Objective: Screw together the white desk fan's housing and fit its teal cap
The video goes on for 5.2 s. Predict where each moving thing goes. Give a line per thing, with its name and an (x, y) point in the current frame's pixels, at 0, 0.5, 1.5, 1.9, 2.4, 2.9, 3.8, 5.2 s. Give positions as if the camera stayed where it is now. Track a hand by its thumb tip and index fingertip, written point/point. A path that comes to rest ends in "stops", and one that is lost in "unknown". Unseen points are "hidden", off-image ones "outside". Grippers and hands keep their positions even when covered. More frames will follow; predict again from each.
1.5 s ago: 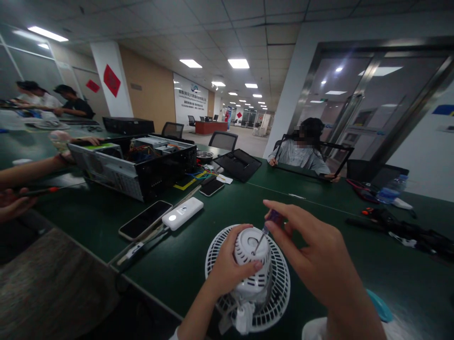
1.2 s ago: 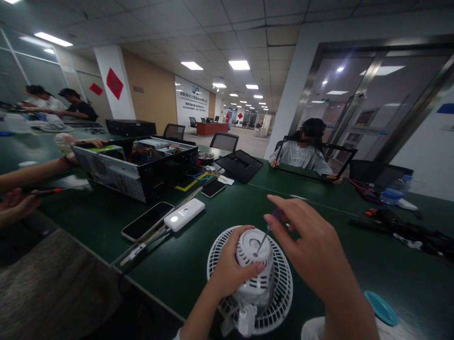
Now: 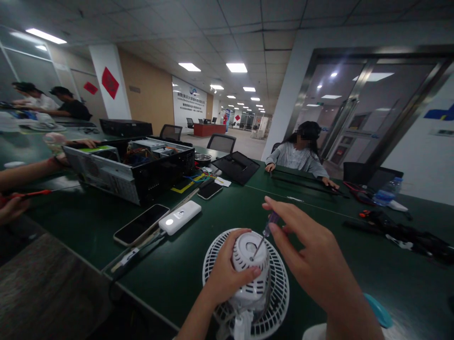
right hand: (272, 221)/(261, 200) (270, 220)/(258, 199) (267, 223)/(258, 203) (273, 224)/(261, 199) (269, 222)/(260, 205) (265, 224)/(257, 205) (264, 219)/(261, 219) (263, 219)/(257, 198)

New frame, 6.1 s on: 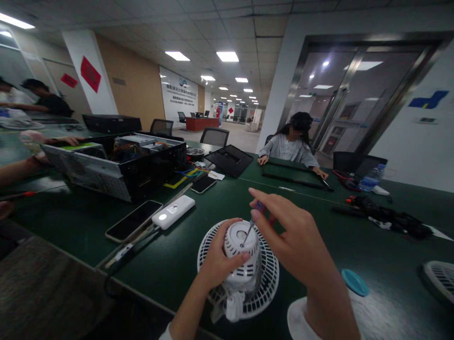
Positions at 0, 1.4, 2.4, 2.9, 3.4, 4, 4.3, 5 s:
right hand: (254, 212)/(247, 195) (248, 207)/(251, 202) (257, 208)/(245, 192) (252, 211)/(245, 196) (250, 210)/(241, 198) (246, 208)/(244, 205) (255, 208)/(242, 192) (251, 208)/(243, 190)

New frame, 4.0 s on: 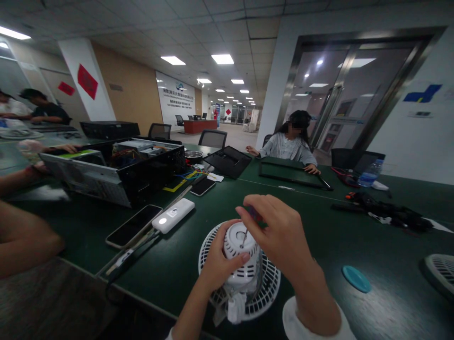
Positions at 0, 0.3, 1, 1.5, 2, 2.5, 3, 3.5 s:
purple-handled screwdriver: (248, 225) (249, 223) (244, 223) (246, 224) (245, 223) (272, 194) (264, 218) (260, 220)
right hand: (243, 209)/(241, 206) (251, 208)/(238, 193) (248, 209)/(239, 192) (248, 212)/(239, 192) (252, 203)/(249, 194) (280, 190)/(283, 189) (268, 216)/(270, 212) (347, 266)/(350, 265)

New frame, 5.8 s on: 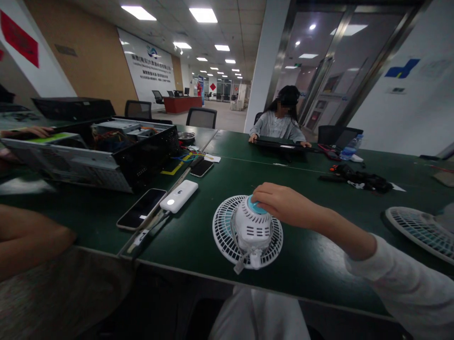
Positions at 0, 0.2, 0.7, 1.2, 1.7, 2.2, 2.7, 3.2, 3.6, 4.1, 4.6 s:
teal round cap: (257, 205) (263, 205) (262, 205) (258, 199) (259, 201) (258, 204) (259, 205) (257, 208) hidden (265, 208) (269, 206)
right hand: (258, 203)/(252, 206) (259, 202)/(252, 205) (258, 204)/(251, 207) (257, 202)/(251, 205) (259, 208)/(254, 211) (254, 198)/(253, 196) (267, 209)/(259, 204) (260, 205)/(260, 204) (265, 201)/(256, 202) (258, 204)/(254, 203) (263, 203)/(255, 202)

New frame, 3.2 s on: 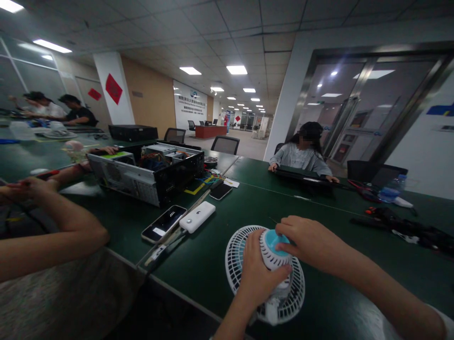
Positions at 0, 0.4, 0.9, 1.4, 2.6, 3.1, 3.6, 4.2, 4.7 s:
right hand: (278, 241)/(278, 240) (284, 238)/(274, 236) (276, 239)/(272, 237) (281, 239)/(273, 236) (271, 230)/(270, 227) (284, 250)/(276, 244) (275, 227)/(270, 223) (280, 248)/(277, 242) (270, 237)/(263, 225)

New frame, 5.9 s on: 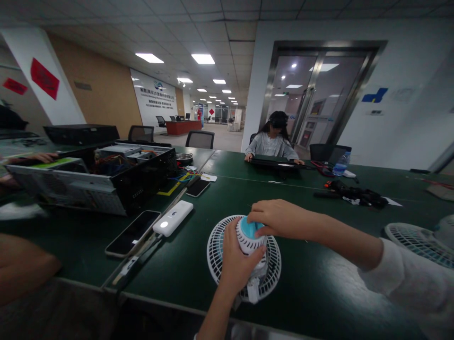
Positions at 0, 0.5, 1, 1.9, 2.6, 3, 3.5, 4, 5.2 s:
left hand: (259, 245)/(242, 219) (258, 244)/(241, 219) (259, 245)/(241, 220) (259, 245)/(242, 220) (259, 245)/(242, 219) (260, 245)/(243, 219) (260, 245)/(243, 220) (260, 245)/(242, 220) (241, 243)/(226, 223)
right hand: (256, 234)/(249, 224) (247, 216)/(242, 211) (258, 234)/(252, 227) (250, 216)/(246, 219) (246, 215)/(255, 220) (257, 229)/(253, 225) (258, 223)/(248, 223) (249, 226)/(252, 225) (248, 221)/(259, 227)

